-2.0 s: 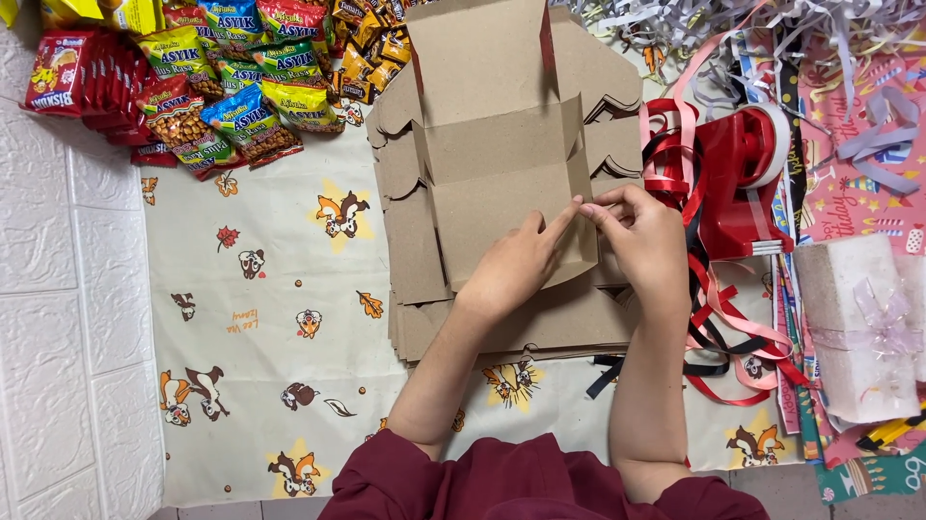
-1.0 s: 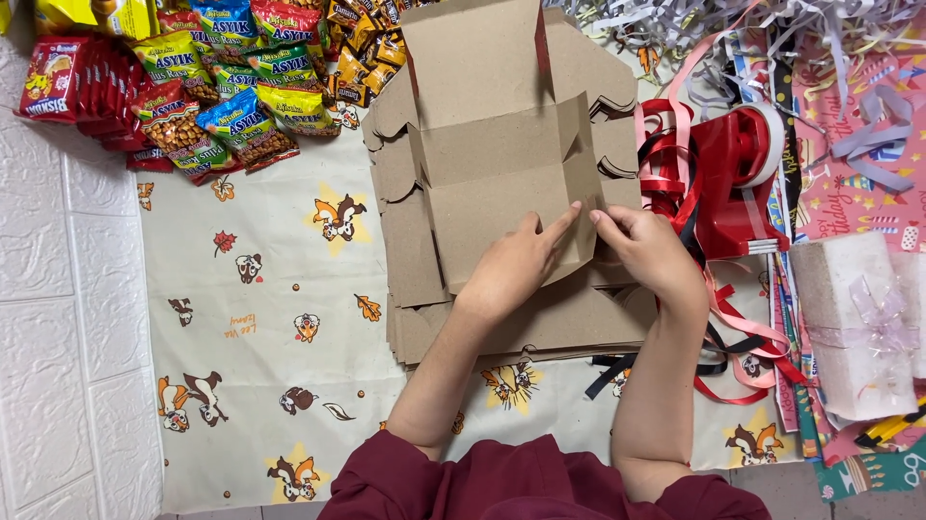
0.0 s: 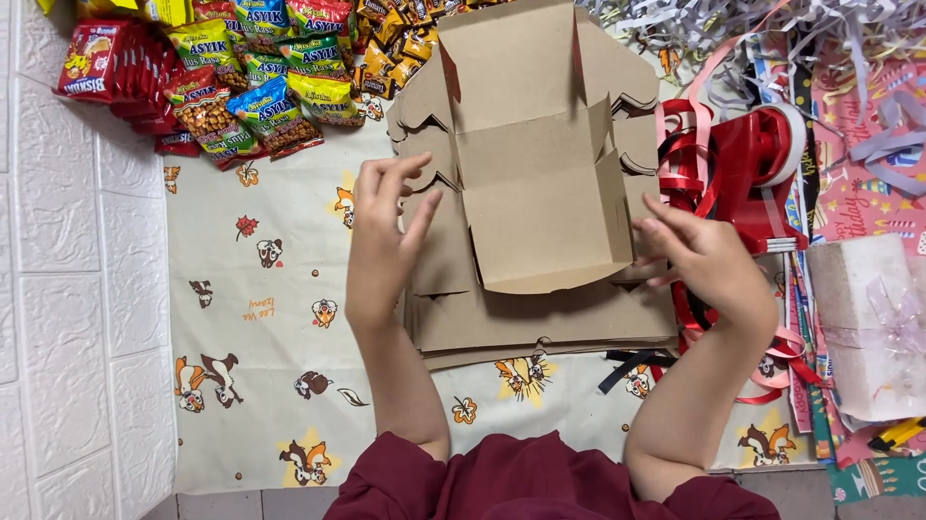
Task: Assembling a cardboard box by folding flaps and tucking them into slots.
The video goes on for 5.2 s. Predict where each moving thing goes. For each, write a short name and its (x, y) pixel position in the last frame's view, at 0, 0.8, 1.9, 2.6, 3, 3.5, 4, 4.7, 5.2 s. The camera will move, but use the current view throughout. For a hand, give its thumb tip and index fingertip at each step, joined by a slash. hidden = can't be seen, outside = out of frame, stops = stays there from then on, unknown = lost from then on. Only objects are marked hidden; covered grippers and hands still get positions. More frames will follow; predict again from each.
brown cardboard box with lid: (531, 170) (533, 166) (534, 169) (548, 178) (546, 184) (544, 189) (545, 189) (547, 188) (538, 178)
left hand: (438, 192)/(434, 158) (464, 229)/(456, 235) (454, 225)/(454, 230) (453, 224)/(456, 238) (459, 225)/(464, 237) (453, 225)/(461, 235) (454, 229)/(460, 230) (471, 236)/(465, 227) (452, 230)/(455, 241)
right hand: (648, 227)/(641, 198) (650, 232)/(631, 218) (488, 140)/(451, 114) (479, 185)/(478, 187) (469, 212)/(476, 215) (491, 244)/(458, 215) (488, 273)/(465, 229) (625, 186)/(659, 160) (614, 211)/(637, 162)

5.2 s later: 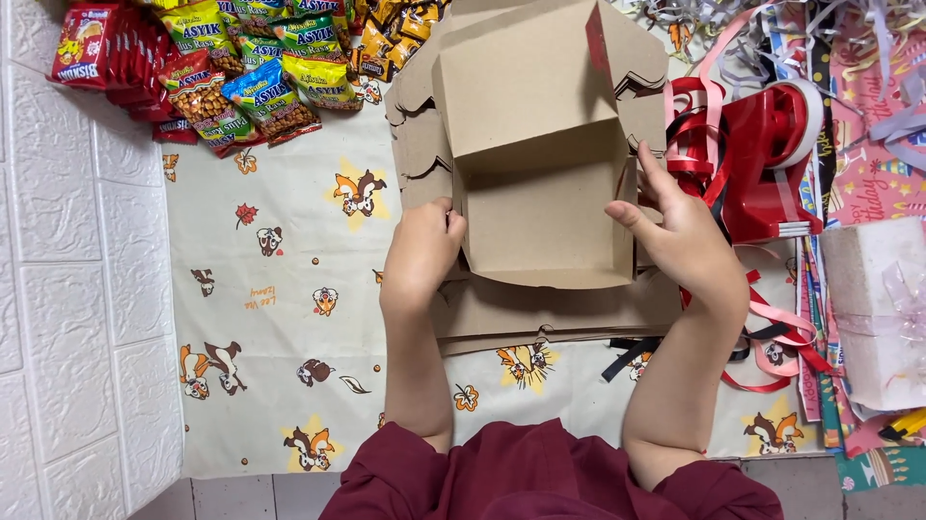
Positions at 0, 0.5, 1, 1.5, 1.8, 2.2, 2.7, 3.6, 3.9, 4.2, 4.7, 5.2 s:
brown cardboard box with lid: (538, 162) (534, 203) (531, 209) (526, 199) (510, 244) (516, 250) stops
left hand: (450, 217)/(454, 228) (515, 272)/(498, 313) (532, 248)/(542, 234) (530, 238)/(547, 216) (504, 214)/(517, 192) (520, 192)/(533, 166) (546, 167)/(542, 160) (549, 159)/(546, 153) (551, 164)/(553, 159) (554, 168)/(556, 167) (546, 167)/(548, 166) (554, 163)/(551, 166)
right hand: (617, 196)/(642, 144) (612, 213)/(612, 147) (628, 223)/(625, 186) (641, 186)/(628, 170) (605, 193)/(589, 182) (604, 200)/(592, 189) (606, 191)/(593, 179) (606, 181)/(591, 173) (606, 182)/(589, 174) (603, 184)/(588, 177) (608, 176)/(594, 168) (607, 176)/(594, 168)

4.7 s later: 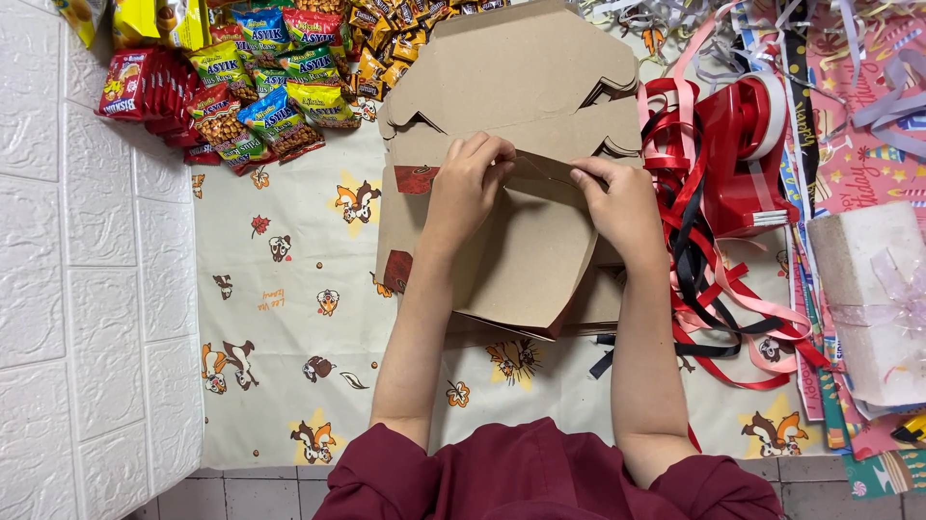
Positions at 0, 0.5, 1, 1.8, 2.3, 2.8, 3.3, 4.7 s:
brown cardboard box with lid: (495, 243) (493, 244) (495, 244) (494, 243) (496, 244) (493, 248) (510, 127) (513, 124)
left hand: (514, 166)/(514, 164) (520, 162)/(518, 164) (522, 164)/(518, 167) (528, 164)/(519, 169) (542, 171)/(536, 170) (541, 186)/(549, 155) (438, 164)/(406, 141) (458, 193)/(433, 129)
right hand: (577, 172)/(563, 166) (576, 173)/(564, 166) (576, 174)/(562, 166) (573, 180)/(556, 173) (581, 179)/(558, 172) (567, 186)/(558, 178) (591, 168)/(601, 160) (590, 144)/(593, 99)

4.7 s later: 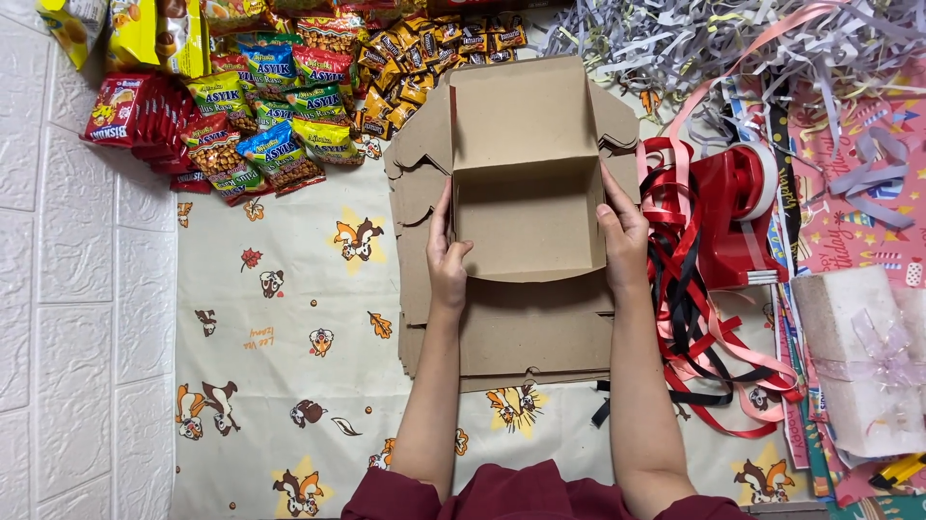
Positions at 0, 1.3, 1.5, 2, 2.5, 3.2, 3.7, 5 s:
brown cardboard box with lid: (527, 182) (531, 200) (532, 202) (532, 200) (529, 198) (533, 199) (531, 197) (540, 216)
left hand: (470, 246)/(447, 182) (452, 257)/(470, 237) (459, 272)/(482, 261) (478, 261)/(484, 283) (484, 267)/(485, 287) (497, 271)/(494, 287) (440, 241)/(473, 256) (470, 244)/(463, 209)
right hand: (601, 205)/(603, 164) (617, 207)/(619, 165) (647, 206)/(638, 174) (639, 203)/(600, 203) (598, 218)/(622, 185) (606, 223)/(611, 228) (609, 218)/(617, 188) (619, 239)/(620, 204)

